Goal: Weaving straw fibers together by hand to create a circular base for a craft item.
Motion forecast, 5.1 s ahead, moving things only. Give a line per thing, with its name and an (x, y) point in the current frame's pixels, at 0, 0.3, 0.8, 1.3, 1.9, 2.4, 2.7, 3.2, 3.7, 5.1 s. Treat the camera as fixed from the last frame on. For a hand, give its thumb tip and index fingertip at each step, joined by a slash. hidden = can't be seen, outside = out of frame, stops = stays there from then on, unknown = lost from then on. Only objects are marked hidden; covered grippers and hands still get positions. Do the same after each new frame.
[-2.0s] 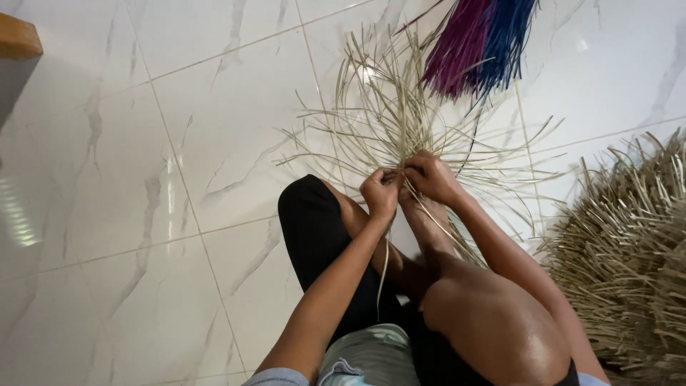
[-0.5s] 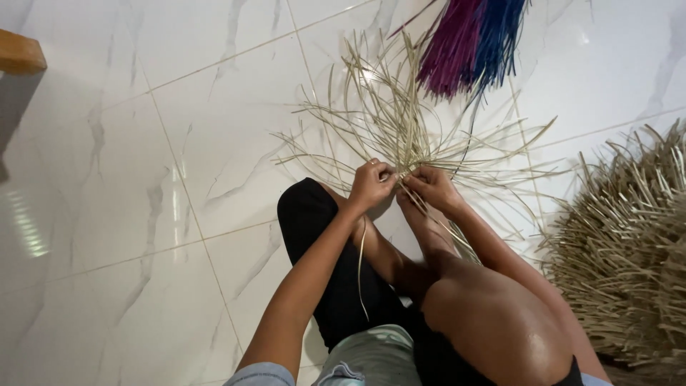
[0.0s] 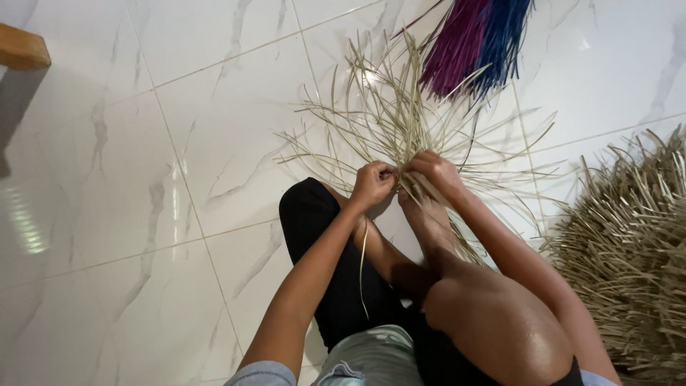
left hand: (394, 178)/(394, 175) (394, 177)/(397, 174) (399, 176)/(400, 174) (398, 170)/(392, 170) (401, 173)/(402, 170) (404, 172)/(404, 170) (406, 171)/(405, 169) (405, 173)/(404, 169) (407, 173)/(403, 170) (399, 176)/(398, 172)
right hand: (405, 178)/(406, 172) (401, 173)/(404, 169) (402, 169)/(405, 167) (403, 168)/(407, 165) (407, 172)/(413, 171) (413, 177)/(411, 175) (412, 166)/(414, 160) (412, 171)/(415, 166) (411, 171)/(409, 167) (410, 184)/(408, 173)

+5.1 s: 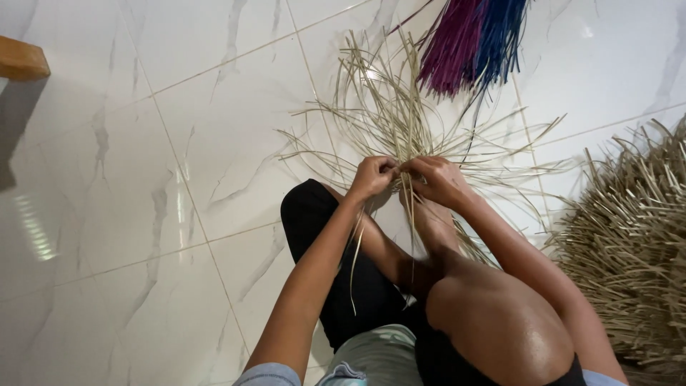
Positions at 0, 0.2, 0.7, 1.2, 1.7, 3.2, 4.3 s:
left hand: (399, 173)/(398, 169) (397, 173)/(399, 170) (400, 169)/(400, 168) (401, 170)/(401, 166) (401, 170)/(403, 166) (410, 174)/(404, 169) (395, 188)/(389, 173)
right hand: (409, 182)/(407, 171) (405, 171)/(405, 171) (407, 161)/(413, 158) (409, 176)/(422, 180) (409, 165)/(417, 163) (409, 154)/(410, 148) (404, 176)/(399, 164)

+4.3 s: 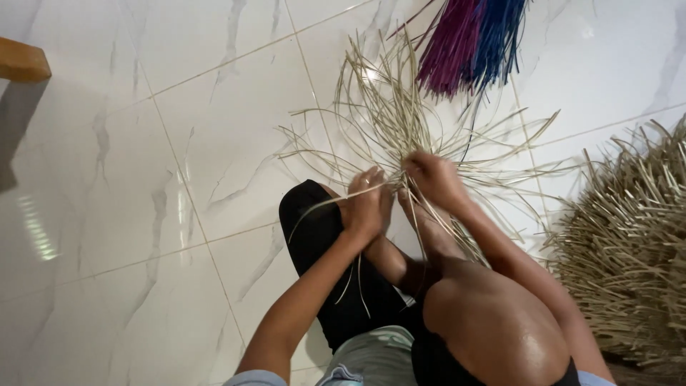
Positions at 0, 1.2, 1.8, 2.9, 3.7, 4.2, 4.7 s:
pale straw weaving with loose radiating strands: (404, 165) (405, 166) (406, 167) (404, 156) (407, 155) (410, 162) (421, 166)
left hand: (395, 189)/(388, 174) (396, 175)/(392, 173) (406, 147)/(403, 143) (399, 156)/(399, 154) (398, 157)/(399, 155) (397, 154)/(397, 154) (411, 175)/(402, 175)
right hand: (404, 177)/(399, 165) (424, 129)/(421, 132) (402, 137)/(407, 133) (407, 104)/(400, 113) (408, 86)/(406, 87) (494, 38)/(490, 40) (506, 151)/(505, 140)

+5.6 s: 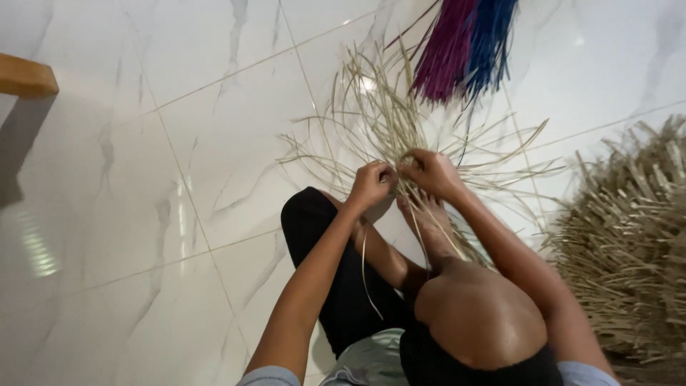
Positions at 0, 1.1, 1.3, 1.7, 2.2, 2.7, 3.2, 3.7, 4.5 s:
right hand: (402, 169)/(404, 162) (400, 177)/(397, 171) (393, 170)/(397, 165) (394, 180)/(400, 180) (388, 166)/(393, 164) (388, 168)/(398, 164) (393, 163)/(397, 163) (400, 178)/(403, 176) (405, 154)/(407, 151)

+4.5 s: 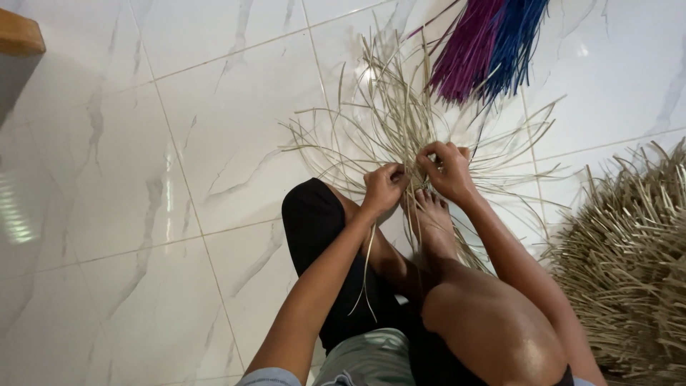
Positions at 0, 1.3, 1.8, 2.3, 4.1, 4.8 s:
pale straw weaving with loose radiating strands: (412, 167) (419, 172) (419, 174) (421, 172) (443, 209) (443, 209)
single blue straw strand: (479, 135) (479, 135) (479, 135) (478, 132) (638, 171) (574, 194)
left hand: (409, 177)/(406, 175) (416, 181)/(406, 184) (416, 182)/(406, 184) (415, 182)/(404, 183) (368, 183)/(370, 185) (398, 198)/(405, 200)
right hand: (418, 161)/(421, 158) (480, 233)/(480, 212) (460, 171)/(468, 173) (455, 163)/(470, 164) outside (412, 189)/(421, 188)

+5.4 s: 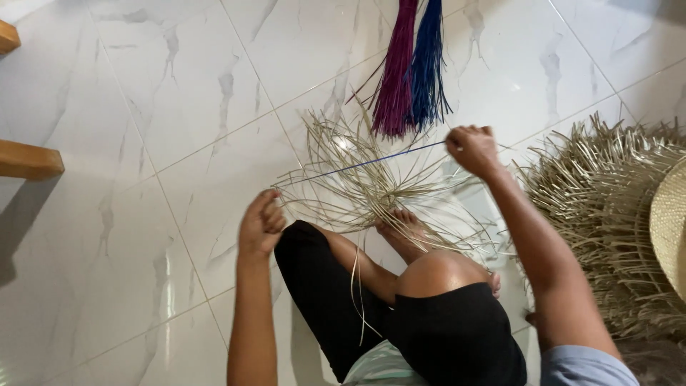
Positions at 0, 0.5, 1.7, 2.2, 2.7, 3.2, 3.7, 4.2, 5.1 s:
single blue straw strand: (386, 158) (398, 153) (419, 145) (433, 158) (433, 142) (443, 145) (451, 149) (425, 135) (402, 126)
left hand: (270, 192)/(275, 194) (197, 203)/(198, 201) (324, 199)/(329, 204) (332, 205)/(338, 209) (353, 187)/(358, 189) (527, 248)/(555, 216) (380, 189)/(378, 187) (355, 191)/(356, 187) (262, 176)/(265, 171)
right hand: (448, 143)/(453, 143) (524, 121)/(530, 129) (368, 177)/(369, 175) (363, 189)/(369, 188) (405, 188)/(410, 184) (393, 206)/(389, 193) (388, 187)/(389, 184) (358, 179)/(361, 178) (473, 101)/(469, 107)

